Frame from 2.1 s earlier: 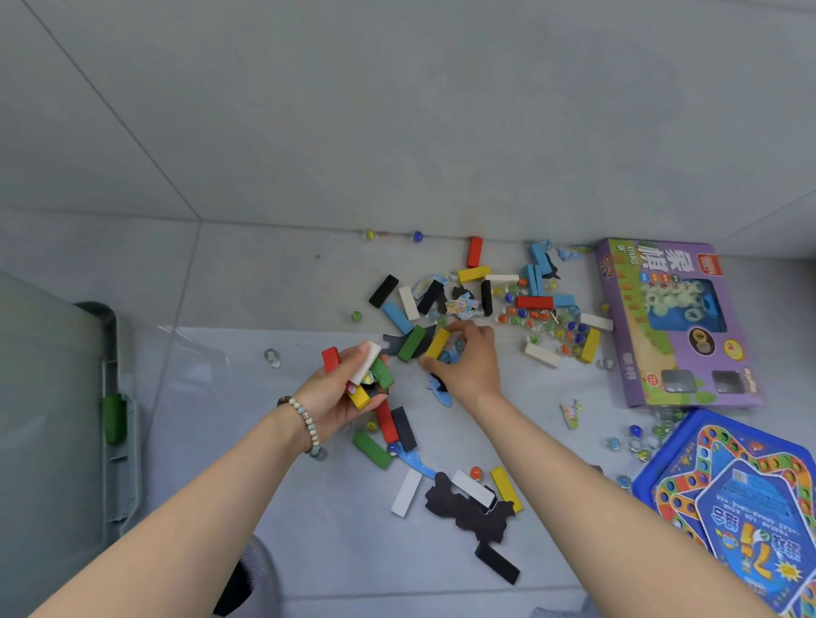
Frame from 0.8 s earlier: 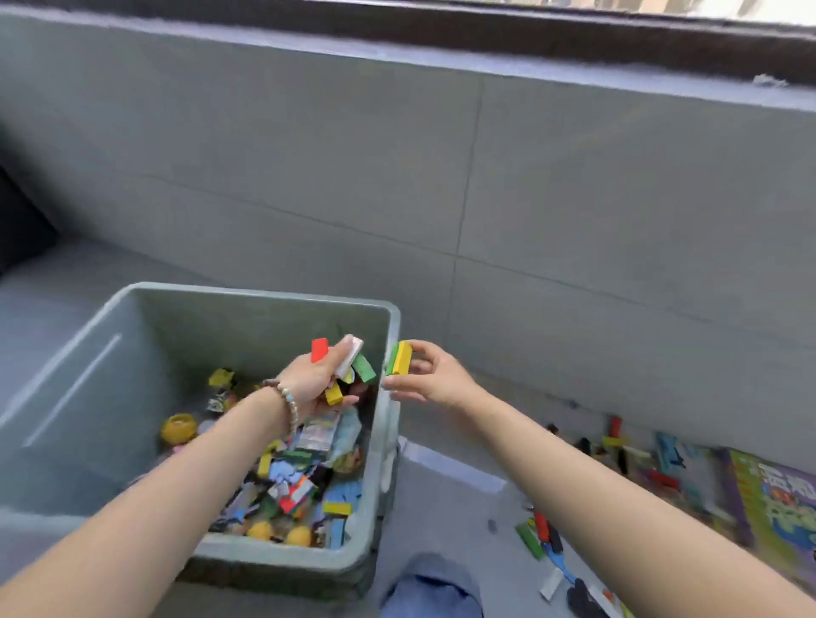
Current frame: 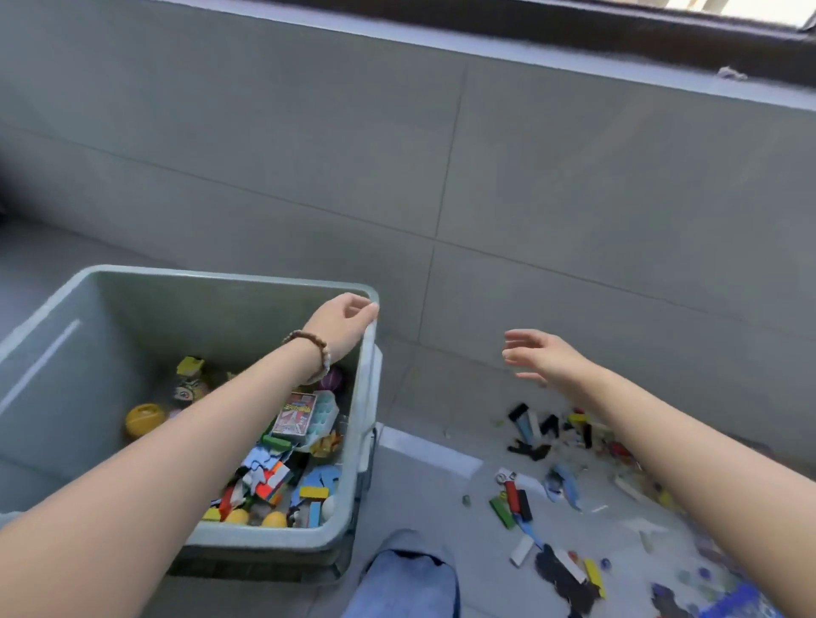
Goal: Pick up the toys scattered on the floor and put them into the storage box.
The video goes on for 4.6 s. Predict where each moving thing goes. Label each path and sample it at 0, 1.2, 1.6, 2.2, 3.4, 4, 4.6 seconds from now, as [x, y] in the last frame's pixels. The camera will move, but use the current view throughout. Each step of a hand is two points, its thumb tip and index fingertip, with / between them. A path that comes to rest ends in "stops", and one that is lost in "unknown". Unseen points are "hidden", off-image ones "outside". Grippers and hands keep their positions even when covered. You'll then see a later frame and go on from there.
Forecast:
black block: [518, 412] [525, 412] [528, 419] [516, 408] [486, 425] [521, 422] [548, 432]
black block: [549, 424] [549, 424] [549, 424] [551, 424] [487, 427] [520, 423] [548, 433]
light blue block: [524, 429] [524, 429] [524, 429] [524, 429] [530, 436] [521, 420] [547, 428]
white block: [534, 423] [534, 423] [534, 423] [534, 423] [536, 437] [527, 419] [557, 430]
black block: [587, 436] [587, 436] [587, 436] [587, 436] [587, 436] [587, 431] [561, 418]
left hand: [375, 303]/[374, 306] [545, 422]/[520, 410] [543, 426]/[528, 413] [519, 403]/[513, 396] [491, 408]/[500, 411] [519, 397]/[537, 404] [542, 405]/[564, 413]
right hand: [503, 353]/[501, 338] [588, 439]/[594, 433] [588, 438]/[591, 432] [557, 428]/[562, 419] [528, 440]/[540, 426] [587, 421]/[596, 426] [575, 416]/[573, 421]

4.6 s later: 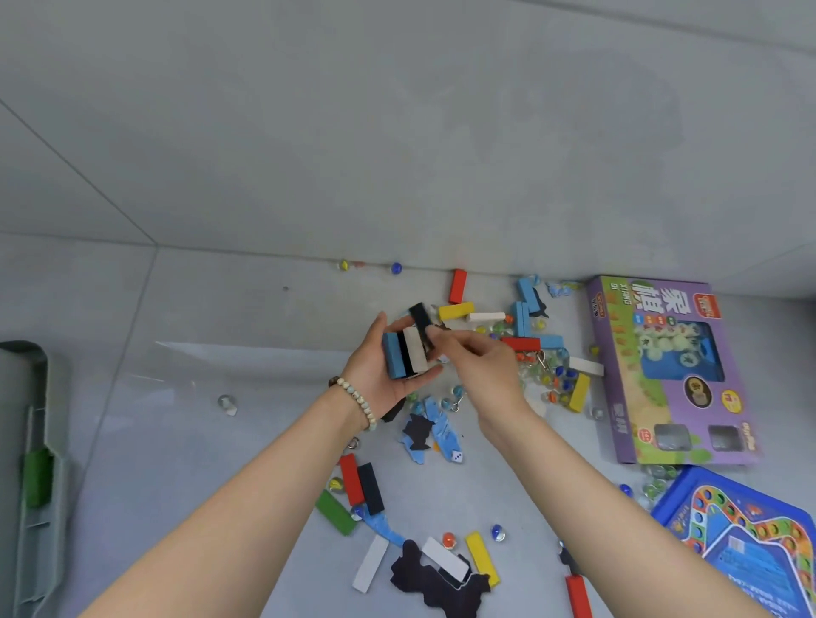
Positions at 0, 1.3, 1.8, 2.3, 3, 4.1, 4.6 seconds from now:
black block: [402, 356] [393, 354] [371, 339] [356, 340] [358, 341] [376, 342] [445, 329]
black block: [405, 352] [398, 352] [376, 338] [362, 338] [365, 340] [381, 342] hidden
light blue block: [394, 354] [386, 356] [364, 342] [350, 343] [352, 345] [368, 345] [436, 313]
white block: [414, 349] [412, 343] [390, 326] [374, 326] [377, 327] [397, 328] [466, 321]
black block: [422, 324] [400, 365] [379, 352] [364, 352] [366, 353] [382, 355] hidden
yellow block: [455, 311] [455, 311] [455, 311] [452, 307] [465, 279] [499, 319] [572, 314]
red block: [456, 285] [456, 285] [456, 285] [456, 285] [456, 285] [478, 284] [560, 310]
left hand: [385, 314]/[423, 318] [392, 313]/[420, 322] [371, 300]/[398, 305] [358, 301]/[384, 305] [363, 305]/[386, 307] [381, 307]/[405, 309] [472, 301]/[472, 300]
right hand: [433, 329]/[431, 336] [467, 324]/[477, 318] [469, 291]/[463, 285] [445, 301]/[462, 315] [455, 285]/[449, 278] [476, 282]/[489, 304] [534, 307]/[544, 317]

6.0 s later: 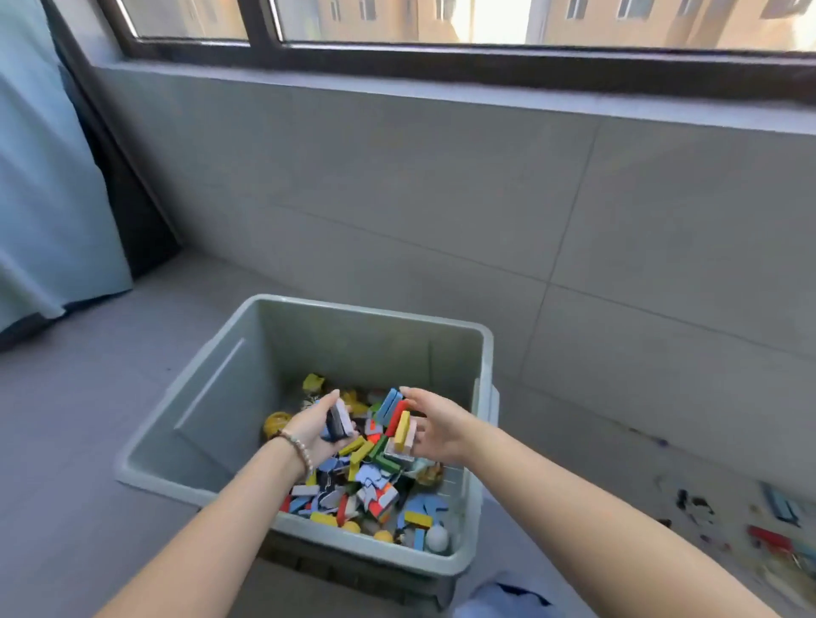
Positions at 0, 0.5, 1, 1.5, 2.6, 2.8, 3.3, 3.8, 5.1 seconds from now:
left hand: [341, 394]/[344, 404] [412, 348]/[412, 347] [672, 539]/[648, 513] outside outside [737, 595]/[732, 600] [665, 614]/outside outside [695, 613]/outside
right hand: [394, 395]/[389, 406] [544, 370]/[535, 361] outside/[773, 606] outside outside outside outside outside outside

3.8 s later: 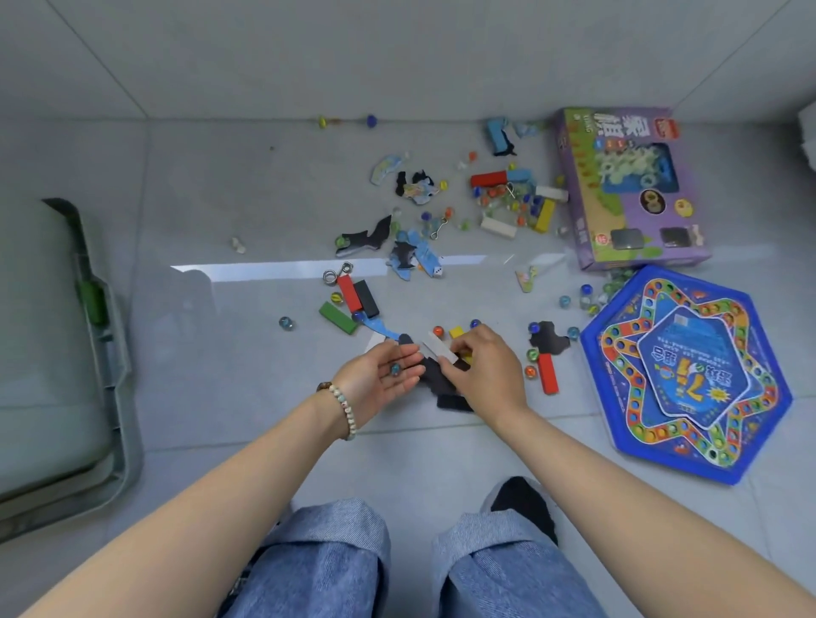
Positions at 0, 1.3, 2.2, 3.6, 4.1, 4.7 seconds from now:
white block: [439, 348] [425, 321] [446, 347] [396, 380] stops
orange marble: [439, 331] [410, 329] [432, 356] [384, 396] stops
blue and white marble: [476, 324] [410, 345] [439, 366] [393, 398] stops
green and orange marbles: [532, 364] hidden [533, 358] [381, 386] stops
large black flat puzzle pieces: [436, 376] [436, 376] [436, 376] [430, 359] [428, 353] [429, 352]
left hand: [395, 342]/[419, 351] [412, 305]/[442, 314] [440, 322]/[467, 333] [391, 351]/[411, 369] stops
right hand: [441, 355]/[452, 354] [431, 324]/[426, 307] [519, 359]/[516, 343] [431, 375]/[459, 352] [434, 373]/[448, 356] [433, 374]/[442, 359]

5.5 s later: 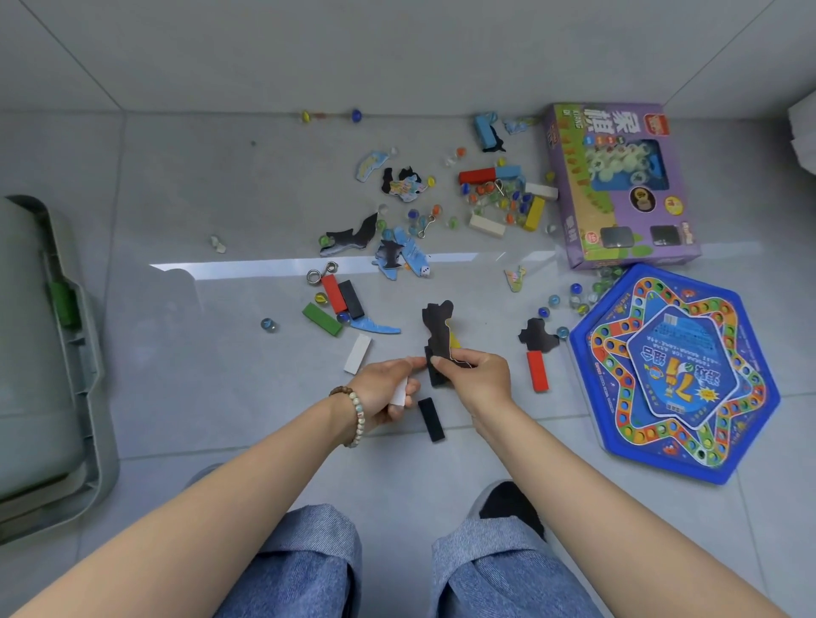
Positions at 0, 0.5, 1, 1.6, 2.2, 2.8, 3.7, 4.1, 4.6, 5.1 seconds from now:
white block: [399, 391] [425, 365] [431, 385] [266, 275] hidden hidden hidden hidden hidden hidden
large black flat puzzle pieces: [440, 334] [462, 303] [460, 302] [416, 107] hidden hidden hidden hidden hidden hidden
yellow block: [454, 340] [437, 320] [437, 320] [371, 157] hidden hidden hidden hidden hidden hidden
teal marble: [269, 325] [269, 325] [269, 325] hidden hidden hidden [264, 323] [217, 284] [233, 290] [250, 295]
yellow marble: [320, 299] [320, 299] [320, 299] [320, 299] [320, 299] [320, 299] [320, 299] [320, 299] [318, 294] [320, 268]
left hand: [408, 364]/[426, 361] [433, 331]/[453, 329] [445, 344]/[457, 334] [279, 213]/[297, 246] unknown
right hand: [433, 356]/[437, 352] [451, 323]/[462, 318] [446, 322]/[447, 326] [398, 164]/[391, 146] unknown

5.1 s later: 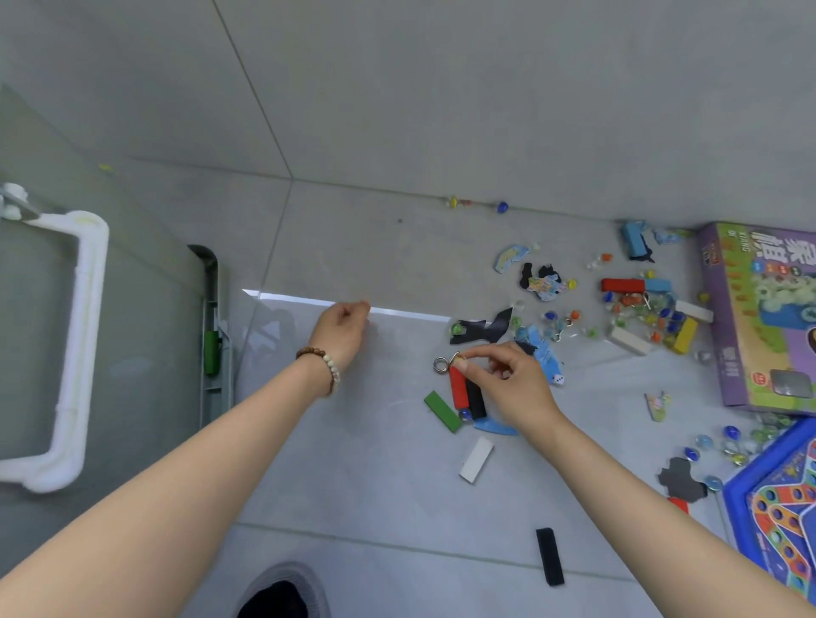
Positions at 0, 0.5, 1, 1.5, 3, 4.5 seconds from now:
teal marble: [385, 379] [401, 388] [410, 425] [426, 409] [377, 415] [378, 424]
yellow marble: [455, 361] [427, 395] [400, 429] [419, 423] [365, 420] [365, 428]
dark blue marble: [465, 415] [465, 415] [464, 418] [428, 417] [375, 424] [375, 433]
white block: [476, 460] [476, 460] [476, 460] [476, 460] [463, 376] [475, 401]
red block: [458, 387] [458, 387] [458, 387] [458, 387] [453, 371] [482, 395]
black block: [476, 398] [476, 398] [476, 398] [476, 398] [474, 381] hidden
left hand: [362, 306]/[366, 319] [404, 360]/[416, 370] [416, 397]/[439, 403] [431, 384]/[453, 398] [378, 389]/[395, 396] [383, 392]/[398, 402]
right hand: [458, 360]/[459, 353] [469, 402]/[469, 385] [460, 420]/[458, 403] [446, 407]/[446, 390] [444, 383]/[470, 359] [439, 400]/[446, 404]

